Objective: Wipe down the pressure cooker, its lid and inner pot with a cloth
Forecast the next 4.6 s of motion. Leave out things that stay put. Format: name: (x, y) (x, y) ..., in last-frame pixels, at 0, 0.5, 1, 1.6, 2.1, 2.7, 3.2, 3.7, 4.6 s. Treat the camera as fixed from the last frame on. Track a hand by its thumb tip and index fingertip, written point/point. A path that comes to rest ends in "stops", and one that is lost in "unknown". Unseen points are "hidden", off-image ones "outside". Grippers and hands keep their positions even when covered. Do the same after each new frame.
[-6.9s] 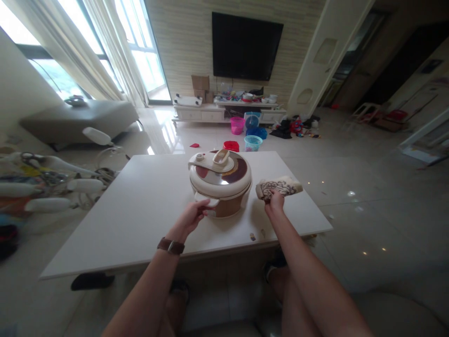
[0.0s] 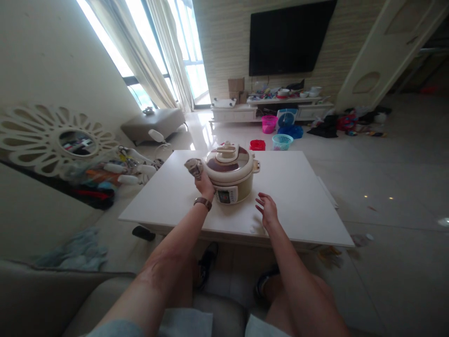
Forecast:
round pressure cooker lid: (229, 161) (229, 161) (229, 161) (229, 161) (229, 161) (229, 161) (225, 169) (224, 169) (206, 162)
beige patterned cloth: hidden (197, 187) (198, 187) (193, 187) (196, 183) (187, 172) (186, 170) (185, 170) (163, 174)
right hand: (262, 198)/(260, 195) (260, 186)/(261, 181) (218, 151)/(225, 148) (219, 150)/(227, 147) (217, 148)/(226, 146) (213, 155)/(221, 153) (211, 155)/(219, 153) (209, 151)/(220, 150) (193, 145)/(203, 145)

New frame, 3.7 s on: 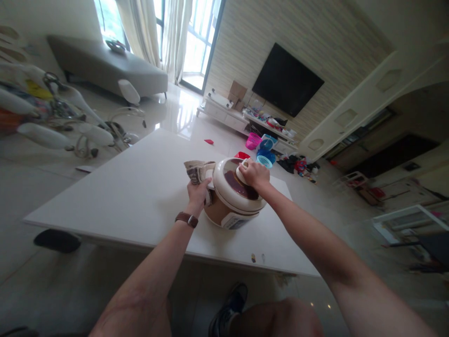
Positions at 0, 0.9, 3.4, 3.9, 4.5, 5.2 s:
round pressure cooker lid: (240, 185) (220, 168) hidden hidden (254, 218) (245, 220)
beige patterned cloth: (199, 173) (166, 169) (234, 201) (232, 200) (229, 199) (223, 201)
left hand: (211, 177)/(206, 174) (178, 169)/(170, 166) (239, 200)/(240, 200) unknown
right hand: (240, 164)/(246, 165) (219, 147)/(226, 151) unknown

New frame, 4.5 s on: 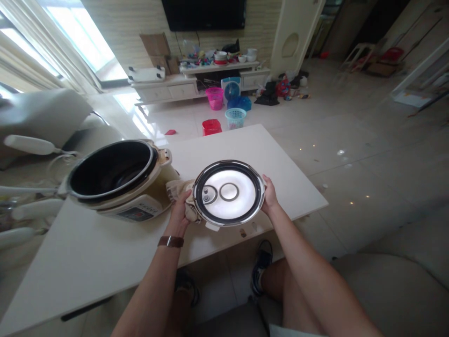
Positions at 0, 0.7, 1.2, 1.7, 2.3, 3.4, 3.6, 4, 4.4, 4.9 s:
round pressure cooker lid: (229, 193) (225, 198) (226, 198) (226, 197) (222, 199) (221, 198) (221, 198) stops
beige patterned cloth: (182, 196) (181, 200) (180, 197) (185, 180) (225, 196) (226, 200) (224, 198) (215, 190) (227, 193) (206, 187)
left hand: (194, 191)/(195, 187) (193, 195)/(189, 193) (187, 194)/(183, 192) (190, 196)/(184, 185) (228, 215)/(239, 198) (218, 222)/(239, 207) (213, 214)/(228, 199) (214, 205)/(222, 187) (229, 208)/(241, 194) (202, 194)/(200, 186)
right hand: (262, 175)/(244, 181) (249, 185)/(245, 188) (250, 182)/(246, 187) (250, 182)/(247, 186) (245, 180)/(244, 188) (245, 180)/(244, 190) (245, 180)/(246, 191) (245, 182)/(244, 190) (246, 179)/(242, 185) (248, 179)/(244, 182)

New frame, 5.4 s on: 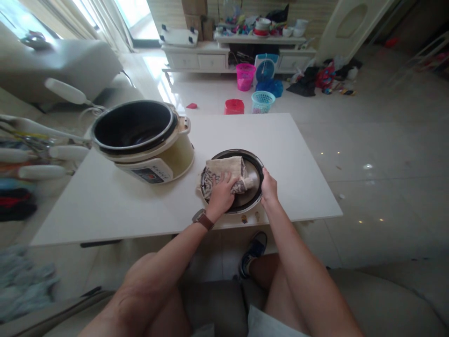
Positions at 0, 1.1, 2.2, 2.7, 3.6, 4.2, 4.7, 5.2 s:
beige patterned cloth: (226, 176) (230, 172) (232, 181) (240, 172) (218, 166) (225, 169) (235, 185) (221, 158)
left hand: (229, 193)/(239, 178) (221, 188)/(239, 173) (222, 195)/(237, 187) (238, 189)/(250, 176) (214, 183)/(228, 169) (233, 180)/(238, 166) (225, 199)/(243, 194) (210, 176)/(220, 156)

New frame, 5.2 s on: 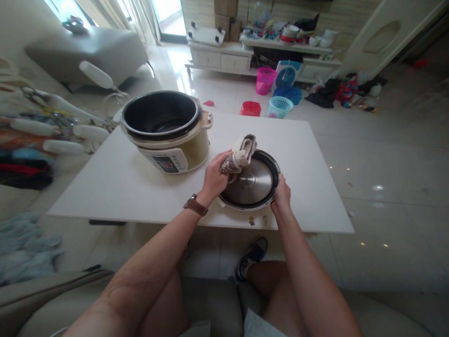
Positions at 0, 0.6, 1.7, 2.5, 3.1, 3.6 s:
round pressure cooker lid: (248, 180) (248, 179) (246, 179) (245, 178) (249, 181) (259, 180)
beige patterned cloth: (240, 156) (234, 170) (246, 183) (243, 170) (249, 170) (242, 167)
left hand: (226, 173)/(239, 155) (234, 183)/(247, 174) (230, 197)/(251, 194) (236, 186)/(253, 173) (240, 162)/(248, 162) (234, 157)/(244, 160)
right hand: (280, 173)/(273, 174) (279, 172)/(272, 174) (280, 172)/(272, 175) (278, 172)/(270, 175) (283, 171)/(278, 172) (256, 178)/(248, 179)

